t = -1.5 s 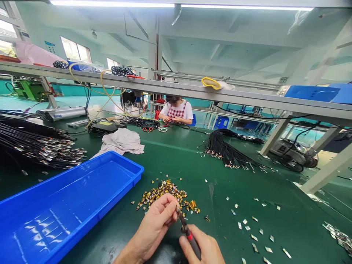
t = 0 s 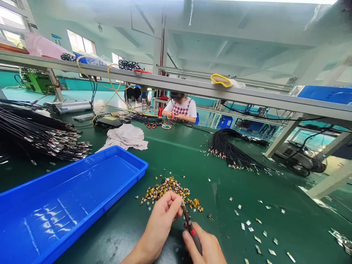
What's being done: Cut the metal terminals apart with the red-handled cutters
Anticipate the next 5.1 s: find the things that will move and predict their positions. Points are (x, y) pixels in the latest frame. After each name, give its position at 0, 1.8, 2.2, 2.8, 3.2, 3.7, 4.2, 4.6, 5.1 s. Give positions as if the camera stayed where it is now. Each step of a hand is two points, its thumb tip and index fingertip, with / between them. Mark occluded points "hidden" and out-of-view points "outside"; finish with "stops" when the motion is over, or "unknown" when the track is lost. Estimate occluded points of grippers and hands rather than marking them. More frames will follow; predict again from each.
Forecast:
red and black handled cutters: (190, 227) hidden hidden (195, 223) stops
left hand: (183, 197)/(182, 209) (181, 194)/(179, 207) (179, 194)/(177, 206) (182, 198)/(182, 204) (183, 200)/(184, 205) (184, 205)/(183, 204) stops

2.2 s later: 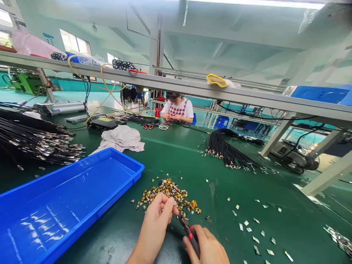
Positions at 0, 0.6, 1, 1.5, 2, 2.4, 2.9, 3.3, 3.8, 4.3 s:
red and black handled cutters: hidden (193, 226) (194, 225) (193, 225) (193, 225) (192, 225) (193, 224) (192, 225) (191, 221) (197, 216)
handful of small metal terminals: (174, 203) (179, 207) (180, 206) (179, 209) (178, 211) (178, 210) (178, 210) (178, 210) (178, 205) (181, 211)
left hand: (176, 197)/(174, 210) (179, 202)/(179, 207) (180, 203)/(182, 208) (182, 208)/(181, 207) (182, 210)/(181, 209) (182, 210)/(181, 210) (182, 209)/(181, 210) (182, 210)/(181, 212) (180, 205)/(175, 202) (186, 210)/(182, 206)

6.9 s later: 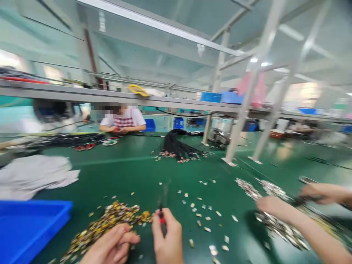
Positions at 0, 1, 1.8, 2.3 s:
red and black handled cutters: hidden (147, 241) (144, 244) (142, 247)
left hand: (141, 211)/(146, 219) (114, 231)/(120, 230) (112, 231)/(113, 237) (115, 232)/(120, 233)

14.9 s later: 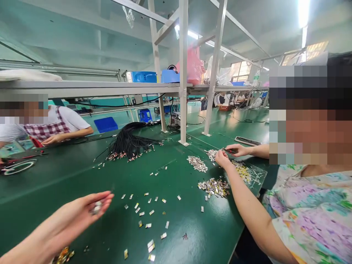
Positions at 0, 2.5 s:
handful of small metal terminals: (97, 208) outside
left hand: (104, 199)/(109, 193) outside
right hand: (207, 162)/(205, 155) outside

